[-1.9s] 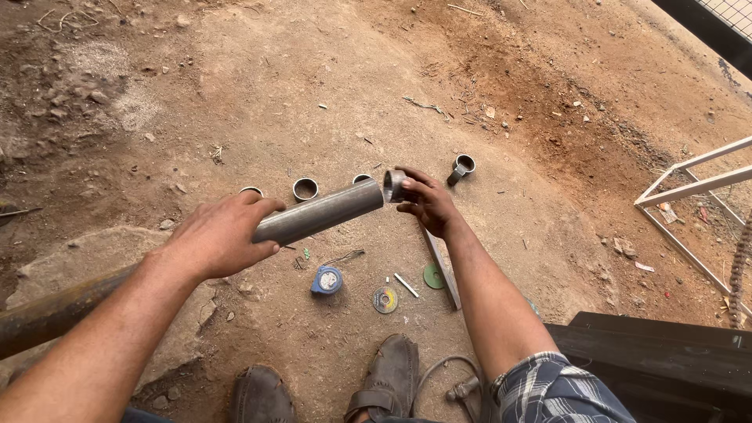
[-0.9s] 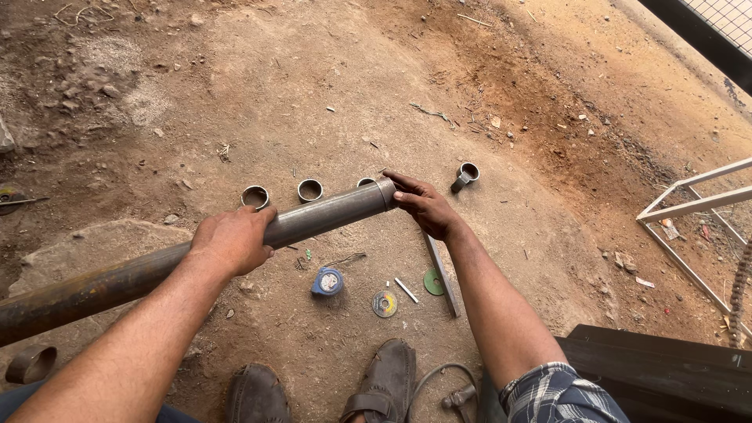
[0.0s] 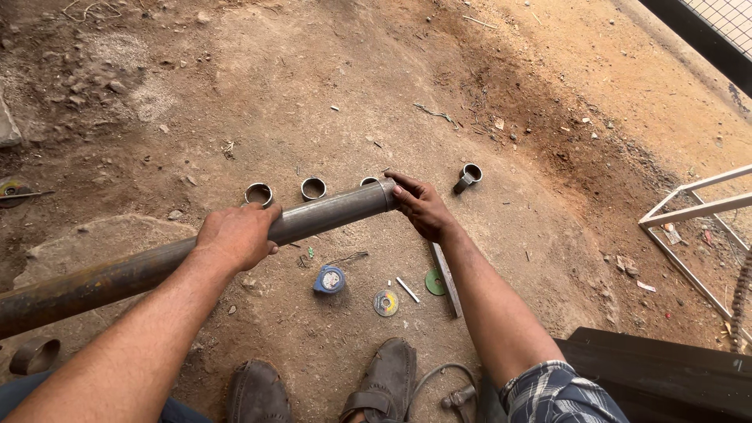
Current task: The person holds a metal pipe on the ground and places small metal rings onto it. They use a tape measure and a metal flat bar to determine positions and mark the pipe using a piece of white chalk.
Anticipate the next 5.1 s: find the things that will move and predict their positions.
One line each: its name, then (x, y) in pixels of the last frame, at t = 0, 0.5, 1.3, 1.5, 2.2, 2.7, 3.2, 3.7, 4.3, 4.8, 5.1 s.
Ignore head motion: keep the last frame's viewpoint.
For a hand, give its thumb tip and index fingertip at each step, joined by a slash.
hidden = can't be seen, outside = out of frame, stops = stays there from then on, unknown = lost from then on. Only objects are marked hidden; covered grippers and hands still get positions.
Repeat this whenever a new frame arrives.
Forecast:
short steel ring: (389, 194) (390, 191) (391, 194) (394, 196) (384, 200) (381, 199) stops
metal angle bar: (443, 264) (435, 247) (438, 228) (430, 222) (418, 225) (399, 234) (411, 224) (402, 227) (394, 230) (396, 231) (409, 223)
left hand: (278, 252)/(275, 213) (278, 249)/(276, 210) (288, 253)/(283, 215) (289, 253)/(286, 220) (285, 262)/(279, 221) (286, 263)/(279, 222) (287, 262)/(278, 220) (287, 262)/(278, 222) (284, 264)/(277, 221) (311, 261)/(299, 203) (371, 235)/(348, 178)
right hand: (396, 189)/(386, 175) (433, 259)/(441, 249) (438, 238)/(441, 219) (420, 248)/(421, 213) (413, 249)/(414, 217) (403, 258)/(403, 225) (408, 254)/(406, 223) (403, 251)/(400, 227) (396, 254)/(392, 228) (397, 254)/(394, 227) (405, 249)/(404, 220)

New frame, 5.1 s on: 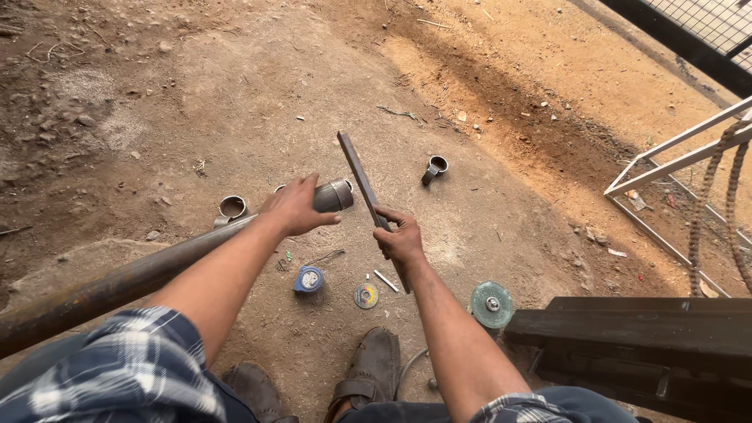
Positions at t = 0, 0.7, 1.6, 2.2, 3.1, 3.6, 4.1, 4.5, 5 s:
long steel pipe: (170, 264) (199, 251) (196, 253) (195, 252) (195, 252) (186, 261) (185, 262) (186, 259) (186, 255)
metal angle bar: (375, 210) (365, 210) (368, 213) (370, 215) (363, 216) (345, 236) (342, 232) (342, 234) (346, 258)
left hand: (339, 225)/(313, 175) (347, 212)/(326, 185) (348, 218)/(326, 180) (343, 217)/(327, 189) (353, 208)/(328, 187) (280, 142)/(306, 159) (296, 142)/(320, 166) (295, 137)/(323, 170) (353, 202)/(334, 185)
right hand: (374, 235)/(371, 208) (371, 238)/(363, 211) (374, 241)/(366, 214) (376, 244)/(368, 216) (370, 245)/(362, 219) (340, 254)/(345, 229) (336, 251)/(342, 228) (339, 252)/(348, 226) (338, 255)/(349, 239)

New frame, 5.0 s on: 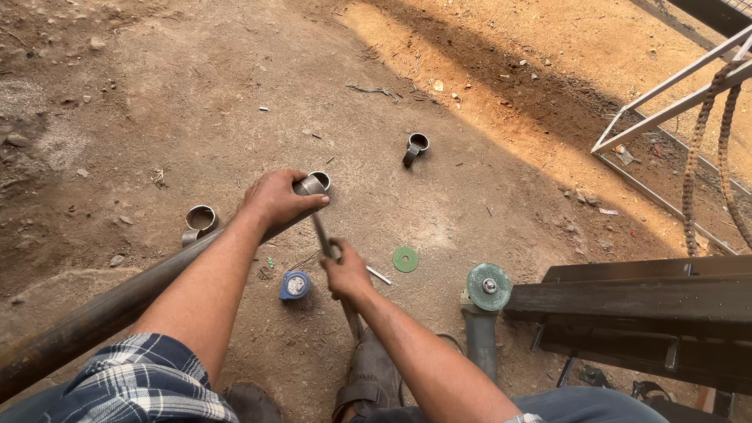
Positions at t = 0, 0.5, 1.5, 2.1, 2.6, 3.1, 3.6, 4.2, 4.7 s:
long steel pipe: (153, 284) (157, 283) (150, 281) (183, 233) (185, 228) (182, 232) (184, 231) (179, 232) (175, 236)
metal angle bar: (333, 261) (335, 258) (426, 161) (354, 190) (339, 204) (338, 211) (341, 209) (394, 212) (394, 213)
left hand: (331, 203)/(310, 185) (331, 206)/(312, 191) (326, 219)/(303, 185) (314, 203)/(286, 166) (313, 199)/(284, 164) (311, 202)/(285, 165) (312, 204)/(285, 166) (321, 207)/(287, 148) (321, 203)/(280, 150)
right hand: (323, 259)/(333, 240) (320, 241)/(321, 233) (409, 172)/(416, 126) (356, 192)/(357, 162) (344, 208)/(345, 176) (343, 210)/(341, 183) (346, 207)/(344, 181) (392, 215)/(399, 188) (402, 216)/(404, 195)

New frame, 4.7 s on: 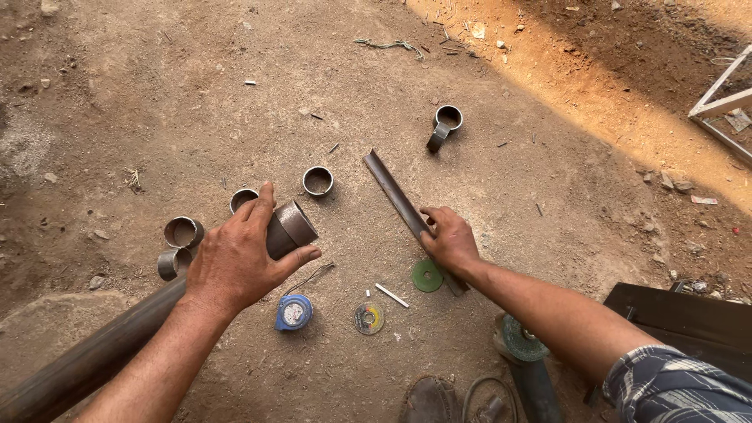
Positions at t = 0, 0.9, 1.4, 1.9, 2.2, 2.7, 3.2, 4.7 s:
long steel pipe: (143, 320) (148, 324) (87, 361) (79, 362) (87, 365) (100, 357) (106, 356) (117, 349)
short steel ring: (296, 223) (305, 221) (288, 236) (281, 233) (283, 237) (291, 231) (304, 228) (310, 225)
metal angle bar: (416, 223) (416, 224) (402, 237) stops
white chalk stick: (392, 295) (392, 295) (392, 295) (392, 295) (392, 295) (379, 280) (389, 215) (288, 194)
left hand: (315, 254)/(267, 189) (310, 271)/(277, 189) (228, 362)/(203, 282) (251, 287)/(231, 251) (242, 298)/(223, 257) (240, 301)/(224, 246) (241, 312)/(221, 250) (188, 304)/(205, 263)
right hand: (423, 234)/(425, 208) (418, 242)/(414, 229) (640, 111)/(682, 70) (580, 97)/(597, 80) (411, 145)/(416, 141) (380, 290)/(385, 281) (384, 230)/(388, 223) (283, 210)/(286, 203)

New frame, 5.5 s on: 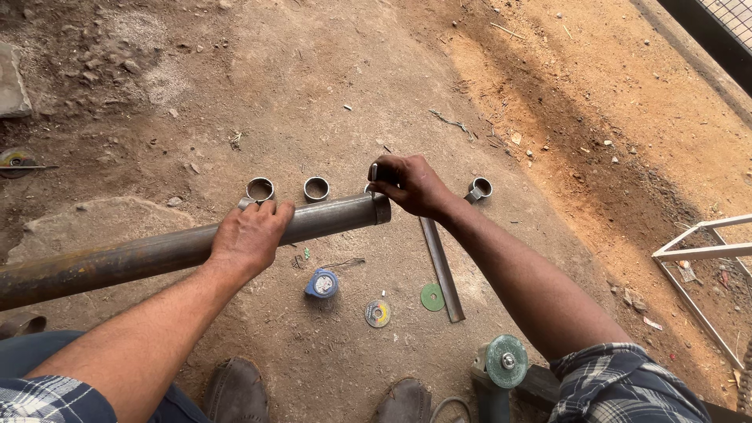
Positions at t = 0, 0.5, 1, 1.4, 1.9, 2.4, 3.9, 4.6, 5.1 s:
long steel pipe: (188, 247) (186, 249) (187, 247) (186, 246) (182, 247) (185, 246) (231, 235) (234, 233) (246, 230)
white chalk stick: (374, 176) (371, 178) (369, 174) (375, 183) (369, 178) (370, 175) (472, 195) (480, 199) (480, 202)
left hand: (263, 234)/(287, 204) (260, 238)/(285, 213) (260, 241)/(285, 215) (261, 229)/(291, 200) (263, 246)/(283, 216) (267, 245)/(288, 214) (376, 229)/(368, 183) (379, 233)/(365, 182) (374, 226)/(363, 182)
right hand: (370, 185)/(373, 183) (369, 184)/(373, 183) (366, 181)/(372, 182) (369, 190)/(372, 190) (366, 183)/(369, 183) (365, 180)/(371, 182) (461, 203)/(466, 201) (464, 207)/(469, 203) (468, 212)/(472, 208)

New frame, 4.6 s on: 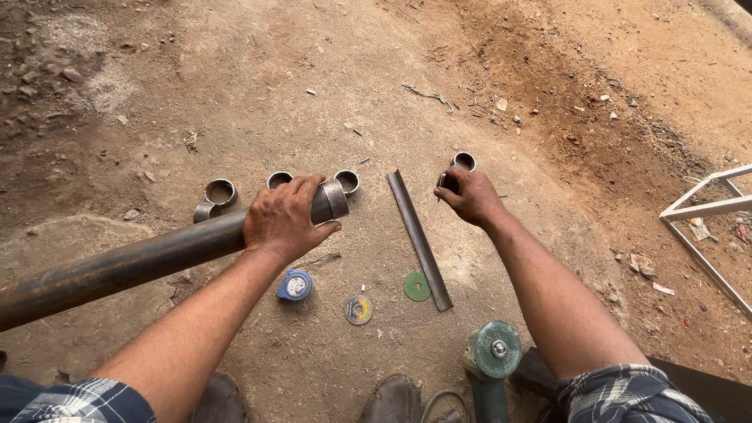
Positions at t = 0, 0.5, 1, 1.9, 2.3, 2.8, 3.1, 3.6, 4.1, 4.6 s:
long steel pipe: (168, 253) (183, 247) stops
right hand: (434, 193)/(439, 188) (439, 198)/(443, 192) (439, 200)/(445, 195) stops

